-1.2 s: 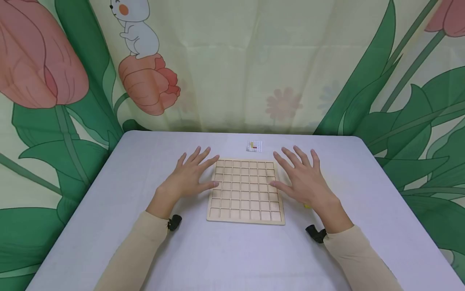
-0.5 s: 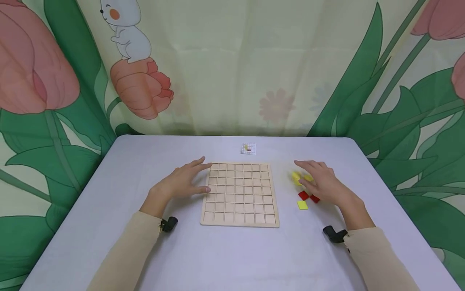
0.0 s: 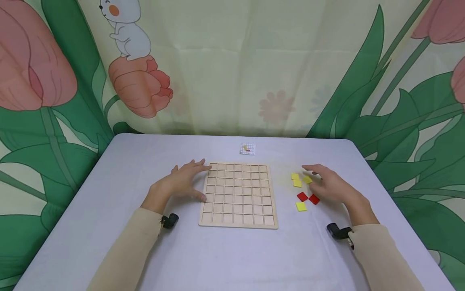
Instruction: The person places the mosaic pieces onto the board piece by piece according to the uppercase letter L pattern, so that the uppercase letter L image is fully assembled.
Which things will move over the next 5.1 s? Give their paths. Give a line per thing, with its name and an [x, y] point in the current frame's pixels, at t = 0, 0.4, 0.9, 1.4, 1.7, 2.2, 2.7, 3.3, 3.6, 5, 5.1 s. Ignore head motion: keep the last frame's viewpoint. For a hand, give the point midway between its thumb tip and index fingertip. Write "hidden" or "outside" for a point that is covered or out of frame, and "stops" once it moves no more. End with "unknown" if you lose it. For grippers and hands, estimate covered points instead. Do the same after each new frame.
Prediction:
yellow square tile: [307, 179] [307, 179] [307, 177] [301, 169] [297, 164] [283, 155] [266, 159] [247, 164] [241, 164] [230, 172] [229, 172]
left hand: [211, 183] [211, 188] stops
right hand: [310, 177] [308, 182] [308, 180] [304, 170] [299, 167] [285, 158] [268, 160] [250, 165] [243, 165] [230, 172] [231, 172]

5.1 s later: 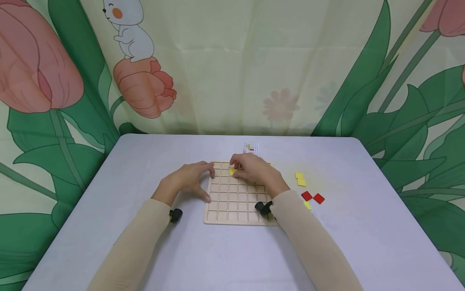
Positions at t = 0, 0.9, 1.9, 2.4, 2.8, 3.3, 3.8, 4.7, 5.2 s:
yellow square tile: [302, 182] [302, 182] [302, 182] [302, 182] [302, 182] [301, 182] [302, 179] [301, 164] [291, 162]
right hand: [234, 171] [263, 172] [299, 171] [303, 175] [304, 182] [305, 184] [305, 183] [304, 168] [295, 167]

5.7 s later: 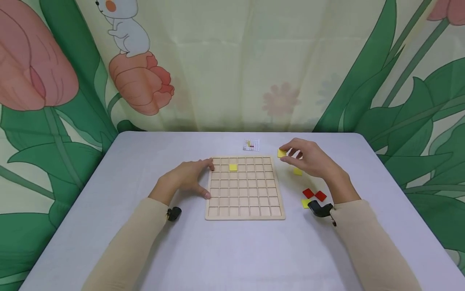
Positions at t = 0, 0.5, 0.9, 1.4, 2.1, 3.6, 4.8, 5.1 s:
yellow square tile: [282, 153] [266, 153] [252, 152] [242, 153] [233, 163] [233, 174] stops
right hand: [284, 157] [268, 156] [255, 156] [245, 157] [234, 164] [238, 171] [289, 167] [292, 167]

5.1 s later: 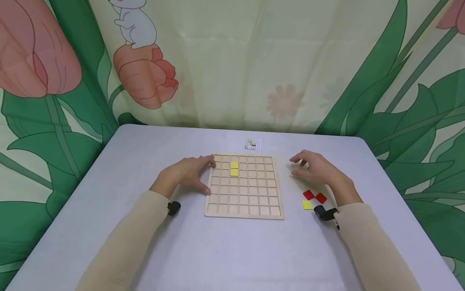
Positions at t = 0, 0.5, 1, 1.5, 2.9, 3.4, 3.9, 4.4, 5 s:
yellow square tile: [299, 171] [299, 171] [299, 172] [292, 167] [255, 165] [245, 168] [237, 173] [233, 174] [235, 178]
right hand: [295, 168] [299, 170] [301, 173] [295, 171] [258, 167] [246, 171] [239, 176] [234, 176] [236, 179]

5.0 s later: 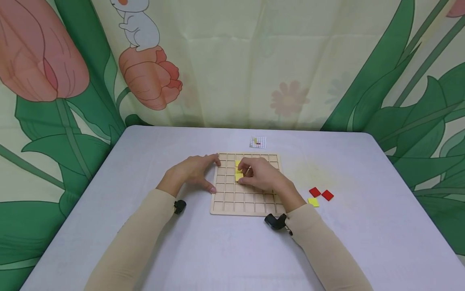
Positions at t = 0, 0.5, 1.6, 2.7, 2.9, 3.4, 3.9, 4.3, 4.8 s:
yellow square tile: [314, 202] [314, 202] [314, 202] [314, 202] [314, 202] [314, 202] [312, 201] [310, 191] [297, 184]
right hand: [240, 177] [241, 178] [272, 183] [306, 197] [311, 201] [316, 207] [314, 206] [313, 196] [301, 187]

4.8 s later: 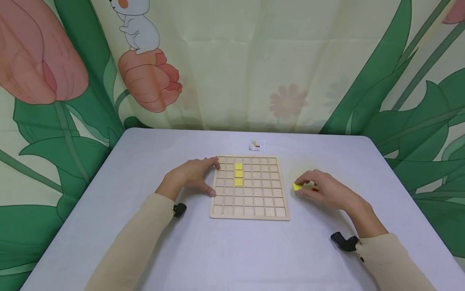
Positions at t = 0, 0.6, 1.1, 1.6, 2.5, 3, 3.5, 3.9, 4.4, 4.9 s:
yellow square tile: [297, 187] [276, 178] [265, 175] [254, 174] [242, 182] [238, 187] [239, 190] stops
right hand: [301, 190] [280, 181] [267, 178] [256, 177] [244, 181] [239, 186] [240, 188] [246, 187] [266, 185] [291, 184]

